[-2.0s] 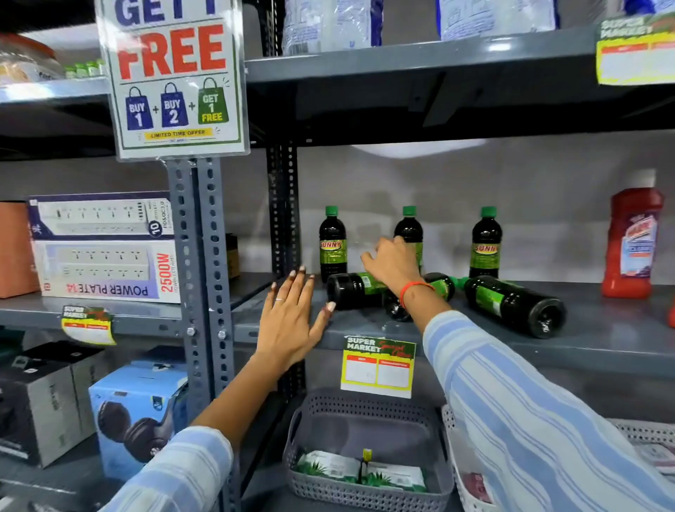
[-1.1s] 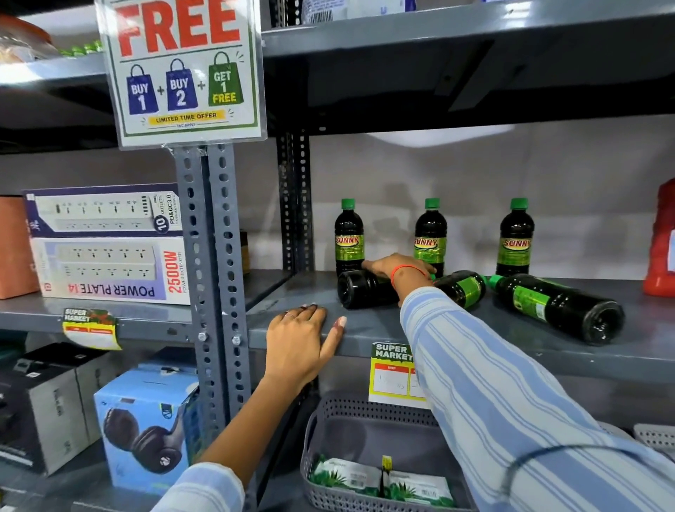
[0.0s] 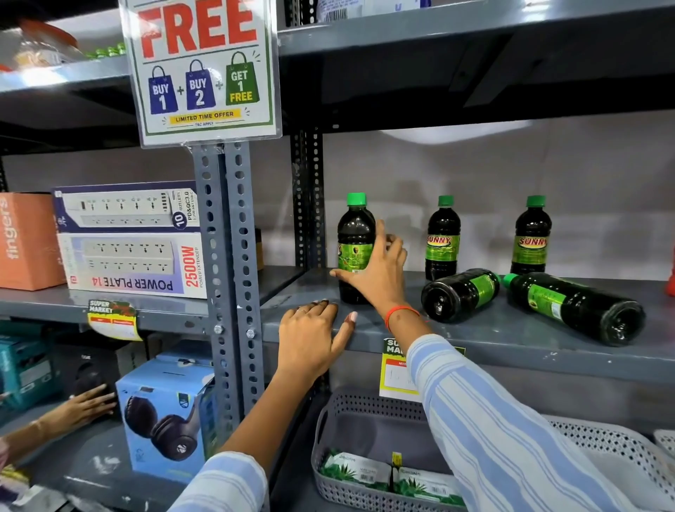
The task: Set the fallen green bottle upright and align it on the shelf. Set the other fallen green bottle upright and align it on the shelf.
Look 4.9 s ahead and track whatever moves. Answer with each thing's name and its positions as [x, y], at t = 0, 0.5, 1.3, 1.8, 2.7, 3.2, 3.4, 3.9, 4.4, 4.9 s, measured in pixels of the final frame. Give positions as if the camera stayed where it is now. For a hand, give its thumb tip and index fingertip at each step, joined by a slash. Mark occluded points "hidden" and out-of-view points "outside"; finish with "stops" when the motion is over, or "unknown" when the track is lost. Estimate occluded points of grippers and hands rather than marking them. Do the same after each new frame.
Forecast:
dark Sunny bottle with green cap and label: [356, 251] [351, 252] [338, 254] [326, 259] stops
dark Sunny bottle with green cap and label: [462, 293] [462, 293] [462, 293] [462, 293] [463, 255] [465, 256] [460, 256] [458, 255] [460, 256] [449, 262]
left hand: [348, 312]/[329, 319] [346, 314]/[327, 320] [341, 313]/[313, 284] [368, 315]/[333, 274] [450, 320]/[416, 327] [447, 320]/[414, 326] [446, 321]/[414, 327] [445, 321]/[413, 327] [445, 322]/[413, 328] [457, 322]/[407, 280]
right hand: [331, 273]/[380, 223] [336, 286]/[365, 252] [327, 292]/[342, 270] [369, 267]/[377, 255] [443, 268]/[494, 222] [438, 287]/[479, 261] [444, 288]/[471, 260] [435, 289]/[452, 273] [443, 290]/[457, 271] [438, 299]/[444, 279]

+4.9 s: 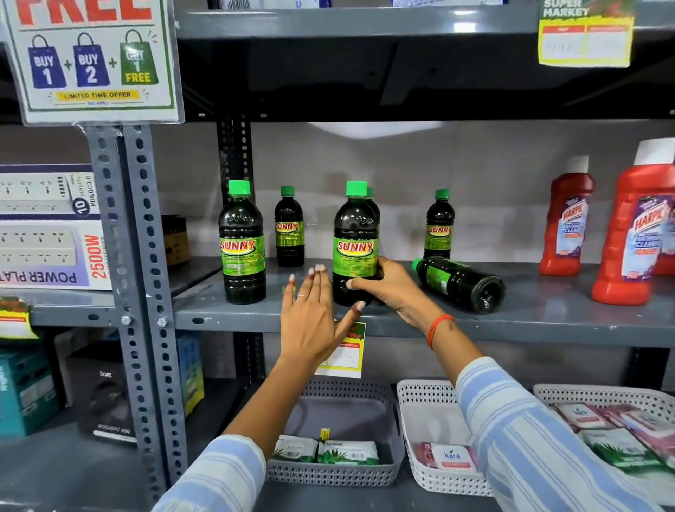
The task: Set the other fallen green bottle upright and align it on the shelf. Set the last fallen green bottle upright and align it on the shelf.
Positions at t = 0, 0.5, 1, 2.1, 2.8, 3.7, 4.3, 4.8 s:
dark Sunny bottle with green cap and label: [458, 283] [456, 280] [459, 246] [461, 246] [452, 247] [487, 250] [492, 250] [493, 250]
left hand: [360, 300]/[320, 264] [434, 300]/[413, 263] [444, 305]/[414, 313] [446, 302]/[415, 317] [445, 303]/[414, 318] [482, 300]/[459, 281] stops
right hand: [346, 281]/[354, 263] [440, 285]/[465, 274] [443, 257]/[470, 254] [430, 277]/[451, 263] [439, 281]/[447, 263] [492, 291]/[479, 284] [490, 291]/[480, 272] [488, 297]/[483, 275]

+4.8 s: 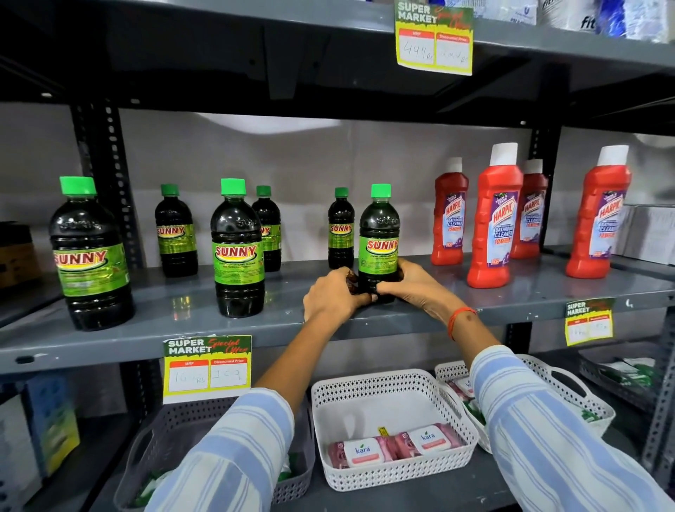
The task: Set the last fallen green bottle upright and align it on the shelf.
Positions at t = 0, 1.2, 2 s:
dark Sunny bottle with green cap and label: [237, 251] [262, 250] [262, 249]
left hand: [376, 296]/[355, 282] [251, 289]/[250, 270] [117, 298]/[77, 276]
right hand: [378, 292]/[373, 271] [265, 295]/[271, 271] [134, 283]/[150, 257]

